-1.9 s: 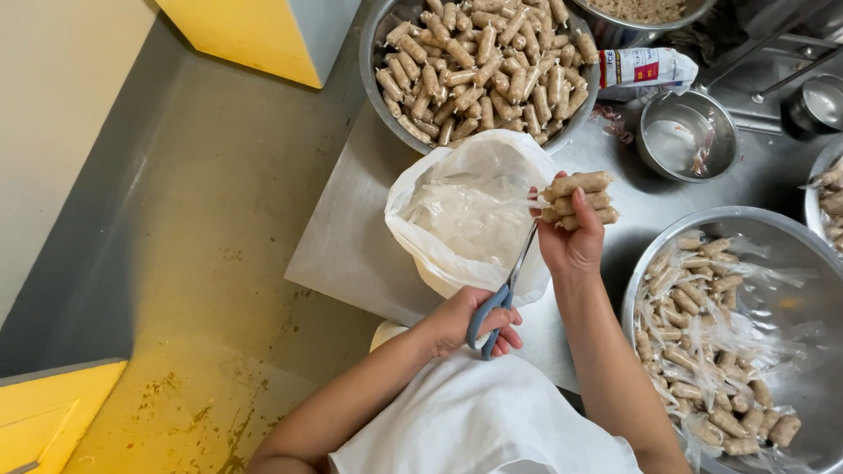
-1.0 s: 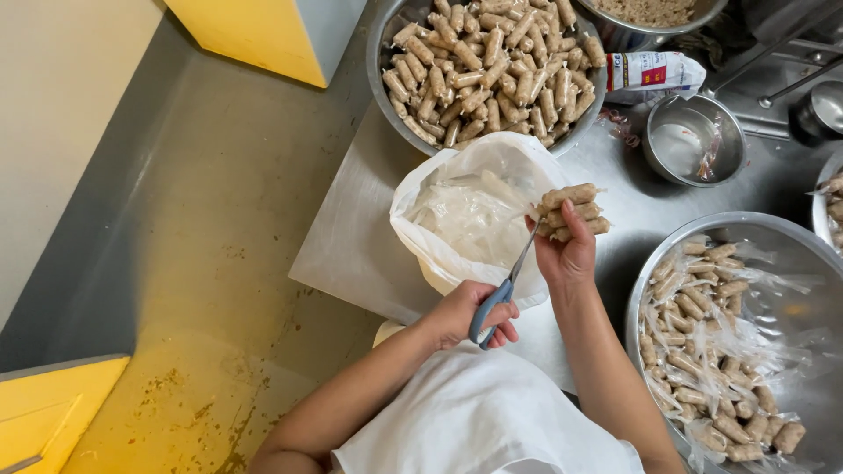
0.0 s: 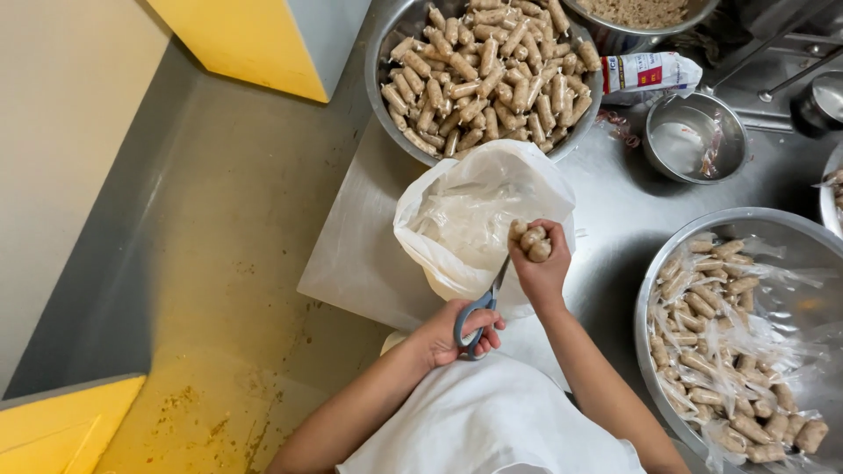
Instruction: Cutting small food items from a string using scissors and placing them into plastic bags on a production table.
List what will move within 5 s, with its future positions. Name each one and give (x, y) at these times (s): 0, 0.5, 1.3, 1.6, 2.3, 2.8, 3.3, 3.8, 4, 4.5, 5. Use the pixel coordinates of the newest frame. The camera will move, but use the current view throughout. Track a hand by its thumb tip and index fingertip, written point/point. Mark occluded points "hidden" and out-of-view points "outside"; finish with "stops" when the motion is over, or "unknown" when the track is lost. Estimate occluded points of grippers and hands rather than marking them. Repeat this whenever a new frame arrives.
blue-handled scissors: (489, 298) (469, 286) (452, 189) (384, 130) (563, 151) (499, 204) (506, 174) (536, 208) (529, 231) (543, 265) (558, 279)
white plastic bag of casing scraps: (482, 224) (482, 224) (502, 232) (493, 249) (495, 229) (482, 230) stops
bunch of small sausages: (531, 240) (542, 204) hidden hidden hidden hidden hidden hidden hidden hidden hidden
bunch of small sausages: hidden hidden hidden hidden hidden hidden hidden hidden hidden (778, 397) (773, 372)
left hand: (499, 316)/(500, 326) (478, 306)/(484, 313) (470, 207)/(464, 185) (412, 154)/(405, 140) (528, 171)/(555, 134) (466, 223)/(498, 189) (505, 197)/(508, 163) (517, 226)/(537, 196) (511, 249)/(530, 218) (524, 283)/(542, 251) (533, 299)/(555, 264)
right hand: (513, 243)/(532, 222) (521, 206)/(542, 194) (560, 266)/(554, 253) (600, 283)/(572, 271) (468, 317)/(478, 310) (544, 214)/(560, 193) (509, 240)/(505, 234) (713, 362)/(708, 339) (719, 382)/(712, 364) (760, 396)/(756, 360) (757, 375)/(762, 359)

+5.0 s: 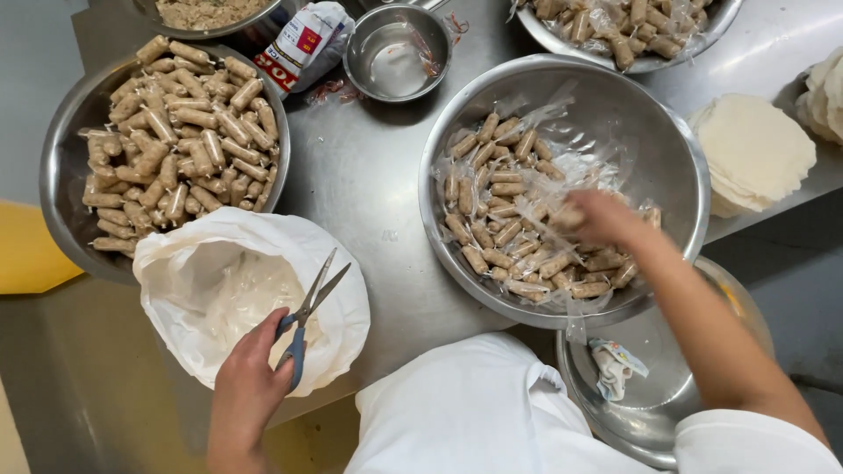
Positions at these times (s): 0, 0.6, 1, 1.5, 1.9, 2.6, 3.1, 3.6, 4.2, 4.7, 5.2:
blue-handled scissors: (302, 319) (305, 321) (322, 313) (331, 305) (343, 354) (260, 400) (258, 396) (268, 387) (228, 403) (247, 398) (260, 387)
bunch of small sausages: (569, 217) (626, 188) (683, 150) (612, 222) (413, 207) (282, 270) (283, 284) (293, 294) (292, 275) (244, 247) (262, 250)
left hand: (288, 358)/(286, 311) (298, 355)/(289, 316) (309, 346)/(305, 303) (327, 332)/(315, 299) (357, 389)/(349, 364) (275, 432)/(280, 414) (270, 433)/(279, 415) (279, 421)/(283, 405) (241, 424)/(254, 418) (261, 422)/(283, 416) (275, 405)/(294, 405)
right hand: (556, 232)/(559, 210) (624, 201)/(636, 199) (663, 174)/(696, 129) (621, 245)/(623, 210) (406, 248)/(402, 213) (285, 309)/(278, 285) (289, 312)/(275, 290) (294, 299)/(282, 292) (298, 304)/(282, 275) (204, 260)/(205, 249) (223, 264)/(230, 250)

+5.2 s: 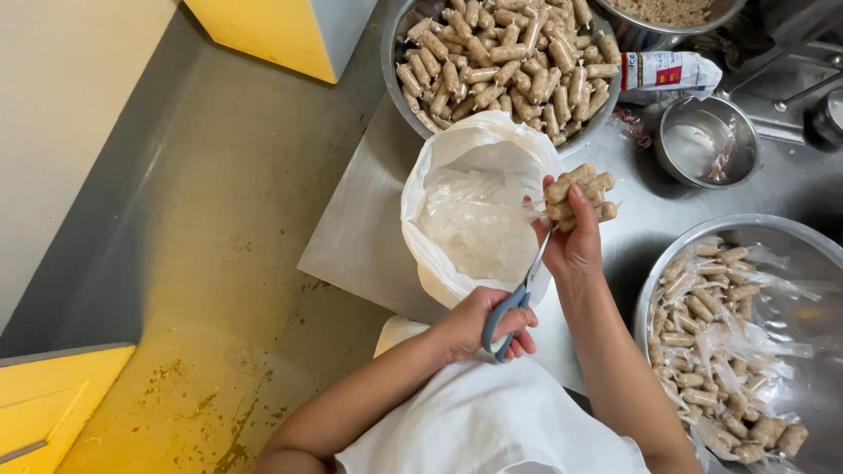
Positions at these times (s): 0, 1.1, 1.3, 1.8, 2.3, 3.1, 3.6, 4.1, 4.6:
blue-handled scissors: (522, 291) (514, 284) (508, 278) (506, 287) (490, 282) (461, 236) (496, 231) (556, 276) (557, 293)
bunch of small sausages: (580, 198) (576, 207) (565, 214) (562, 221) (571, 218) (557, 34) hidden hidden hidden
left hand: (534, 315)/(532, 326) (522, 313)/(520, 314) (516, 304)/(514, 307) (514, 307)/(516, 316) (501, 300)/(504, 308) (474, 254)/(473, 249) (510, 252)/(506, 249) (567, 299)/(561, 290) (569, 316)/(560, 301)
right hand: (575, 186)/(565, 178) (585, 215)/(586, 178) (582, 225)/(578, 186) (585, 230)/(580, 199) (588, 224)/(584, 194) (686, 20)/(664, 40) (803, 356)/(806, 351) (679, 354)/(676, 328) (795, 406)/(787, 409)

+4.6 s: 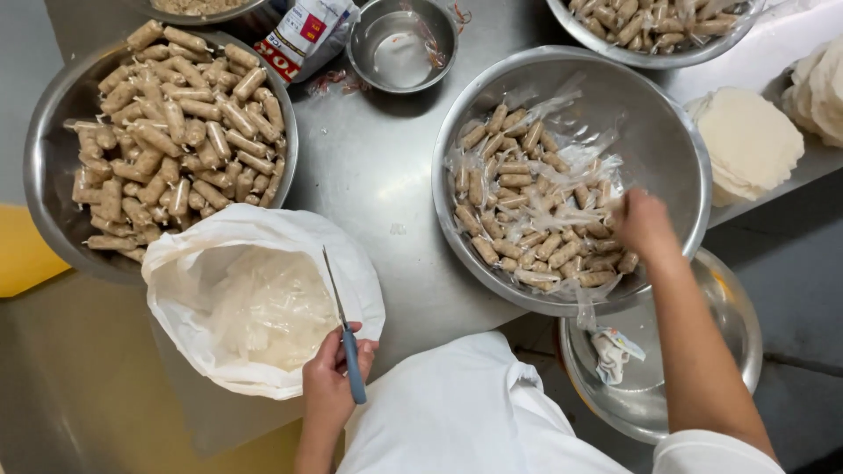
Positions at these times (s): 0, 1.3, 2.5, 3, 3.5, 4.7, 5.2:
blue-handled scissors: (346, 333) (380, 344) (341, 351) (310, 376) (289, 390) (295, 409) (301, 388)
bunch of small sausages: (622, 213) (568, 203) (330, 252) (301, 282) (296, 298) (277, 305) (300, 316)
left hand: (368, 345)/(361, 331) (392, 368)/(380, 341) (362, 383)/(350, 365) (330, 407)/(332, 393) (307, 423)/(312, 411) (314, 438)/(321, 429) (323, 417)/(326, 406)
right hand: (618, 211)/(618, 215) (559, 215)/(550, 217) (338, 272)/(321, 242) (310, 275)/(291, 266) (304, 279)/(270, 276) (301, 295)/(239, 265) (319, 306)/(264, 280)

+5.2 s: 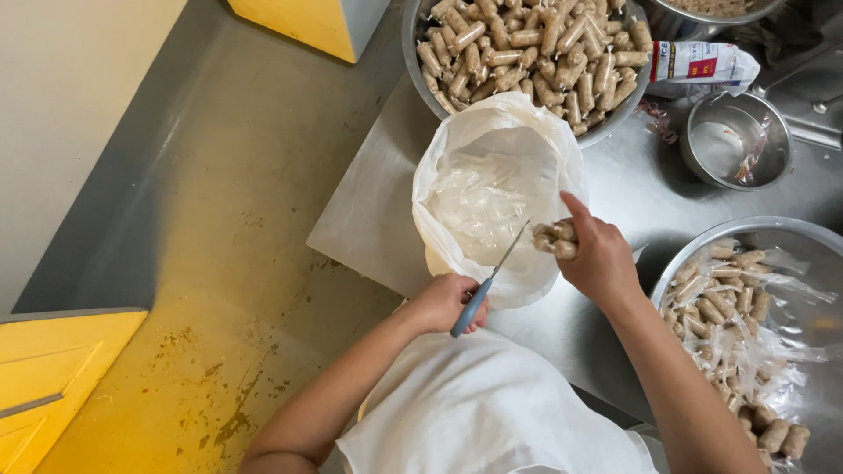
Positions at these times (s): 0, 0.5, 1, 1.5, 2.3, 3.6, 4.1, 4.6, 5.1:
blue-handled scissors: (487, 282) (543, 306) (529, 291) (519, 285) (513, 279) (439, 252) (466, 225) (532, 256) (592, 291)
bunch of small sausages: (555, 238) (614, 184) (604, 194) (581, 202) (587, 202) (513, 28) hidden hidden hidden
left hand: (487, 316)/(485, 311) (550, 333)/(551, 343) (540, 318)/(538, 324) (531, 309)/(528, 317) (525, 304)/(523, 309) (454, 267)/(455, 278) (478, 241)/(478, 247) (543, 276)/(540, 280) (602, 313)/(598, 315)
right hand: (563, 246)/(564, 192) (614, 177)/(601, 166) (598, 182)/(594, 173) (568, 192)/(574, 183) (567, 185)/(582, 188) (575, 48)/(576, 58) (525, 204)/(522, 205) (702, 320)/(720, 299) (836, 423)/outside

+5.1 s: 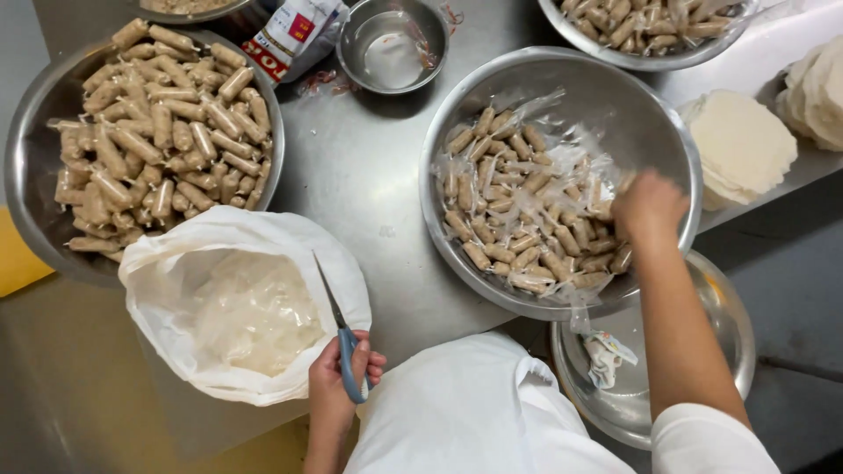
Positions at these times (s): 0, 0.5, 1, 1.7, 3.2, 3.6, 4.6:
blue-handled scissors: (344, 330) (376, 322) (374, 333) (364, 344) (282, 406) (281, 405) (268, 421)
bunch of small sausages: (624, 195) (625, 211) (615, 218) (578, 233) (273, 300) (272, 306) (261, 331)
left hand: (365, 341)/(372, 338) (396, 333)/(399, 333) (393, 344)/(397, 342) (385, 357)/(384, 352) (297, 441)/(298, 428) (293, 441)/(295, 428) (280, 459)/(286, 442)
right hand: (631, 198)/(642, 192) (602, 236)/(607, 208) (604, 244)/(608, 228) (562, 247)/(585, 232) (289, 329)/(265, 298) (292, 323)/(269, 300) (277, 363)/(254, 339)

